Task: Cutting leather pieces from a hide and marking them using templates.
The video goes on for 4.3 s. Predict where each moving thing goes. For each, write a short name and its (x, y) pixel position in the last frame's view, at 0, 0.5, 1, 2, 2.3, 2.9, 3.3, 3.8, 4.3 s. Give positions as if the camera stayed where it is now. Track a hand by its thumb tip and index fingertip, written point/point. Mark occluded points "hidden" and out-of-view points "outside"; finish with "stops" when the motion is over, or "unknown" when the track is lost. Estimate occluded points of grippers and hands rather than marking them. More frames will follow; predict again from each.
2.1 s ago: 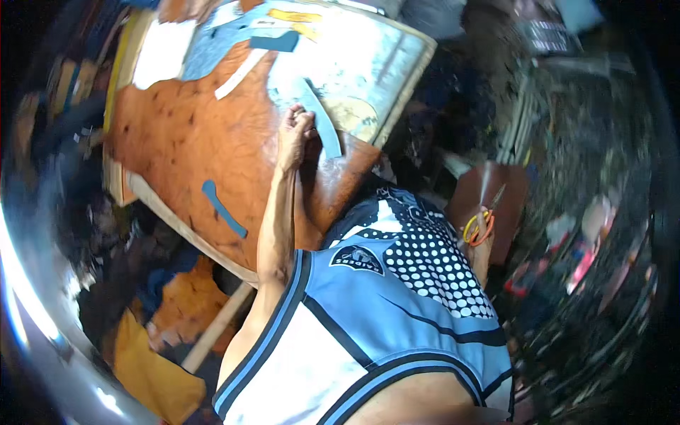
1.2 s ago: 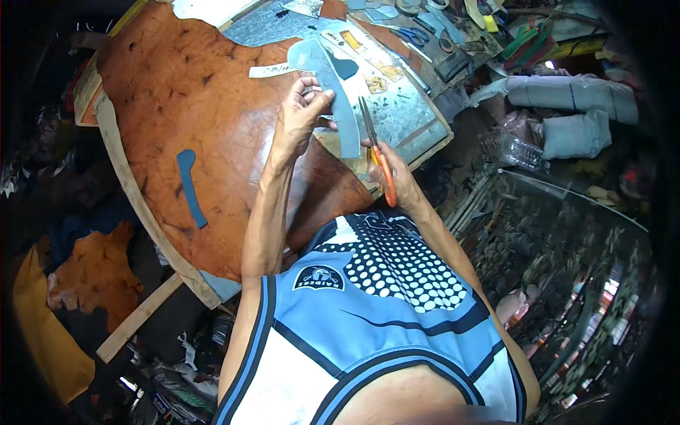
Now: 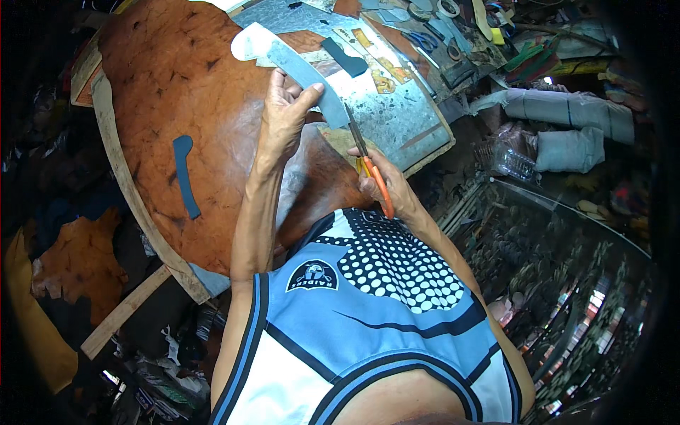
light blue-grey curved template: (297, 69) (305, 68) (310, 69) (331, 79) (332, 81) (345, 93) (346, 96) (357, 107) (360, 111)
orange and yellow handled scissors: (364, 157) (368, 158) (369, 161) (377, 166) (377, 168) (381, 169) (380, 171) stops
left hand: (320, 85)/(302, 63) (328, 87)/(312, 66) (334, 90)/(319, 69) (352, 114)/(340, 84) (354, 116)/(342, 86) (363, 130)/(354, 98) (361, 134)/(353, 98) (369, 148)/(360, 110) (370, 151)/(365, 117)
right hand: (359, 178)/(353, 148) (358, 179)/(358, 158) (365, 181)/(363, 159) (370, 181)/(371, 163) (373, 184)/(371, 167) (370, 181)/(375, 167) (373, 185)/(376, 172) (371, 180)/(375, 165) (376, 189)/(380, 177)

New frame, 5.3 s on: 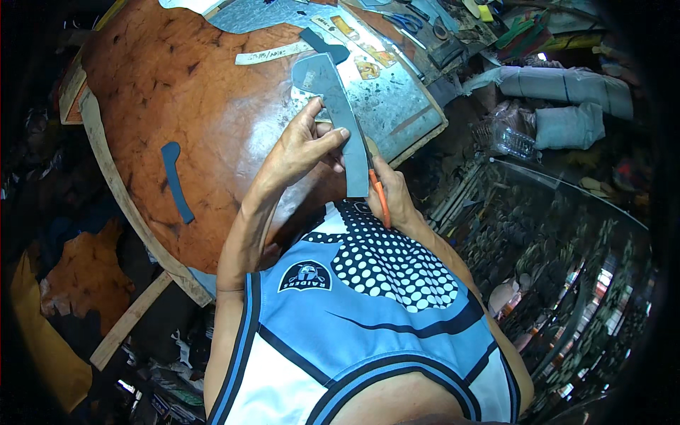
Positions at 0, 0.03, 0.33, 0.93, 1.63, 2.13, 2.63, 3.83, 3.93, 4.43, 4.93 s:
light blue-grey curved template: (342, 117) (342, 118) (344, 124) (351, 133) (356, 146) (355, 149) (359, 162) (364, 173) (364, 174) (369, 180) (341, 163)
orange and yellow handled scissors: (372, 170) (372, 170) (371, 169) (374, 172) (375, 175) (374, 175) (376, 178) (379, 182) (379, 183) (380, 175) (359, 155)
left hand: (346, 131)/(343, 114) (346, 131)/(343, 114) (339, 122)/(335, 112) (349, 132)/(343, 125) (347, 132)/(344, 133) (347, 134)/(345, 138) (348, 133)/(345, 127) (358, 144)/(356, 140) (357, 144)/(356, 140) (361, 150)/(358, 141) (332, 132)/(335, 127)
right hand: (363, 177)/(359, 155) (363, 178)/(359, 156) (362, 178)/(360, 161) (361, 179)/(356, 160) (356, 179)/(354, 154) (356, 186)/(352, 158) (355, 181)/(352, 156) (363, 168)/(354, 164) (361, 170)/(353, 166) (355, 169)/(361, 144) (353, 155)/(345, 149)

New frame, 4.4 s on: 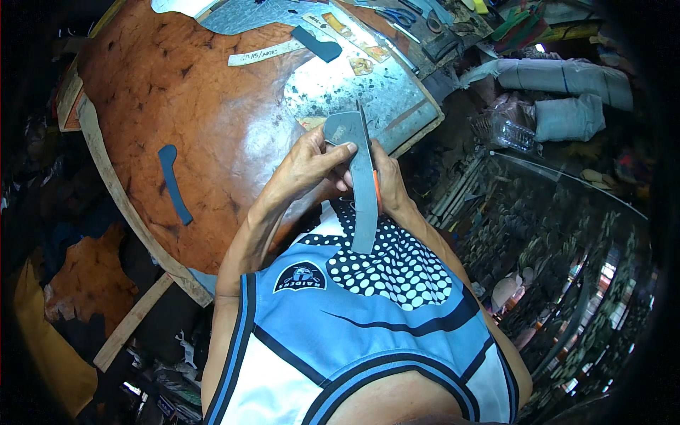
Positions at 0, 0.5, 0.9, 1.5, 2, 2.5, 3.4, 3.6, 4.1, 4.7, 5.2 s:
light blue-grey curved template: (362, 176) (334, 159) (286, 99) (299, 114) (303, 112) (306, 114) (319, 124) (321, 124) (325, 135) (316, 142) (274, 131)
orange and yellow handled scissors: (374, 170) (354, 151) (360, 144) (349, 149) (350, 148) (352, 149) (360, 150) (361, 152) (362, 151) (372, 134) (364, 110)
left hand: (353, 146)/(351, 137) (325, 129)/(327, 124) (308, 104)/(291, 86) (320, 125)/(295, 90) (319, 123)/(297, 90) (322, 125)/(302, 89) (328, 144)/(307, 105) (328, 145)/(309, 107) (328, 151)/(313, 115) (325, 160)/(314, 118) (318, 162)/(307, 150)
right hand: (348, 165)/(354, 139) (347, 150)/(339, 145) (348, 156)/(347, 143) (335, 164)/(336, 148) (340, 164)/(335, 146) (347, 162)/(341, 148) (348, 162)/(350, 149) (354, 163)/(351, 151) (353, 165)/(350, 139) (356, 147)/(352, 140) (343, 126)/(342, 114)

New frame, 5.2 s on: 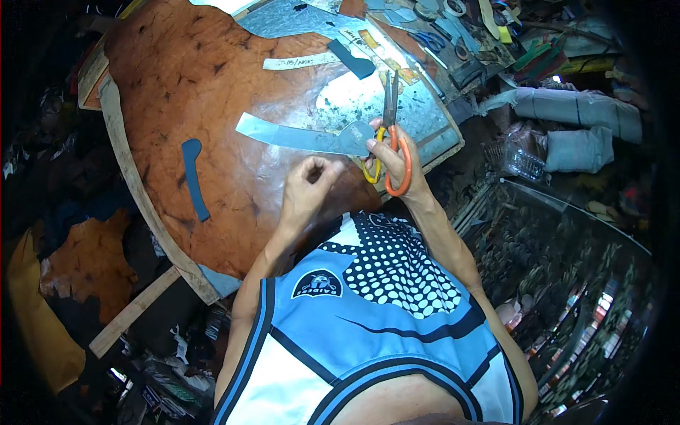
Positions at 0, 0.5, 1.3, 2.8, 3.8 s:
light blue-grey curved template: (306, 139) (291, 140) (297, 150) (301, 141) (234, 166)
orange and yellow handled scissors: (389, 130) (374, 160) (376, 159) (385, 164) (404, 152)
left hand: (344, 173)/(334, 160) (326, 131)/(339, 128) (337, 135)/(349, 130) (341, 138)/(350, 134) (255, 162)/(259, 161)
right hand: (371, 142)/(370, 131) (359, 174)/(359, 156) (362, 168)/(362, 148) (375, 174)/(371, 159) (348, 67)/(357, 54)

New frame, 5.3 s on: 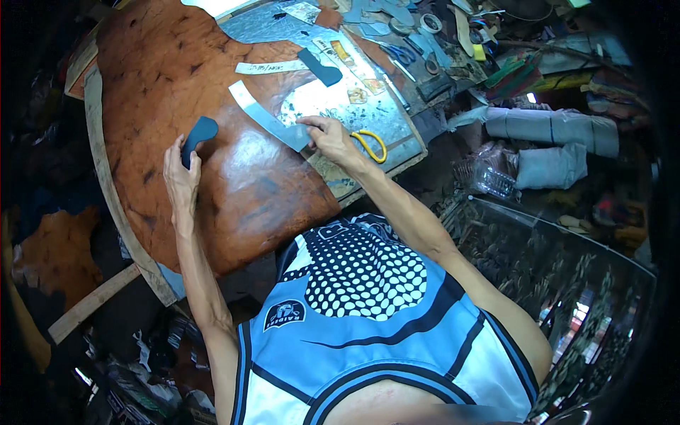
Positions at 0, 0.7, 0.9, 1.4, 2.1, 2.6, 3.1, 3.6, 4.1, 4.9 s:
light blue-grey curved template: (270, 123) (248, 79) stops
long dark blue curved leather piece: (194, 139) (178, 158) stops
short dark teal leather piece: (320, 68) (320, 68) (320, 68) (320, 68) (320, 68) (309, 62) (285, 115) (273, 128) (244, 151) (240, 155)
tan rounded board: (334, 177) (334, 177) (331, 173) (372, 147) (203, 24) stops
short yellow template: (356, 91) (356, 91) (356, 91) (356, 91) (356, 91) (356, 91) (356, 91) (356, 91) (347, 87) (337, 97)
left hand: (191, 153)/(181, 135) (286, 185)/(269, 163) (307, 189)/(288, 161) (299, 189)/(282, 165) (286, 139)/(257, 124) (275, 122)/(254, 109) (270, 130)/(280, 135) (256, 142)/(266, 143) (229, 154)/(233, 167) (302, 148)/(290, 132)
right hand: (312, 131)/(301, 124) (311, 147)/(316, 124) (306, 146)/(314, 131) (403, 127)/(406, 130) outside (310, 97)/(321, 78) (331, 105)/(329, 98) (364, 98)/(364, 85) (347, 108)/(351, 94) (339, 131)/(338, 114)

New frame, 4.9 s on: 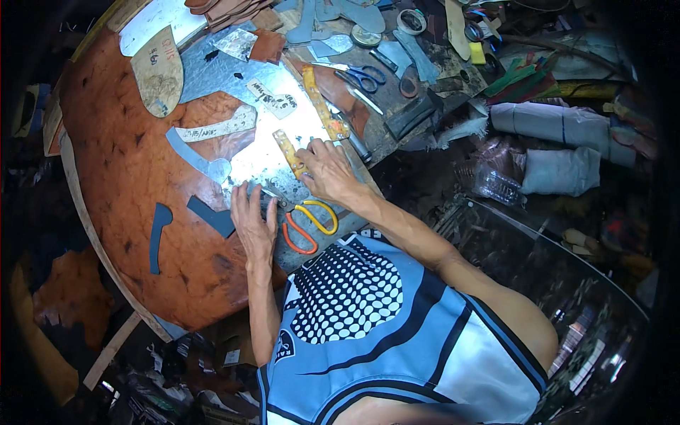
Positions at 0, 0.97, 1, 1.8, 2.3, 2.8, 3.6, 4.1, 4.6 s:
long dark blue curved leather piece: (156, 236) (156, 236) (156, 236) (156, 236) (156, 236) (156, 236) (129, 211) (133, 201) (133, 201)
short yellow template: (290, 155) (297, 137) stops
left hand: (269, 201)/(255, 187) (238, 227)/(218, 218) (238, 229)/(216, 220) (225, 224)/(197, 220) (178, 250)/(158, 257) (164, 227)/(145, 232) (156, 197)/(135, 204) (191, 243)/(169, 241) (187, 242)/(168, 241)
right hand: (306, 177)/(303, 159) (329, 105)/(326, 99) (328, 100)/(326, 93) (319, 51)/(314, 47) (374, 31)/(371, 22) (348, 109)/(340, 102) (330, 128)/(321, 118) (362, 150)/(362, 140) (308, 222)/(303, 205)

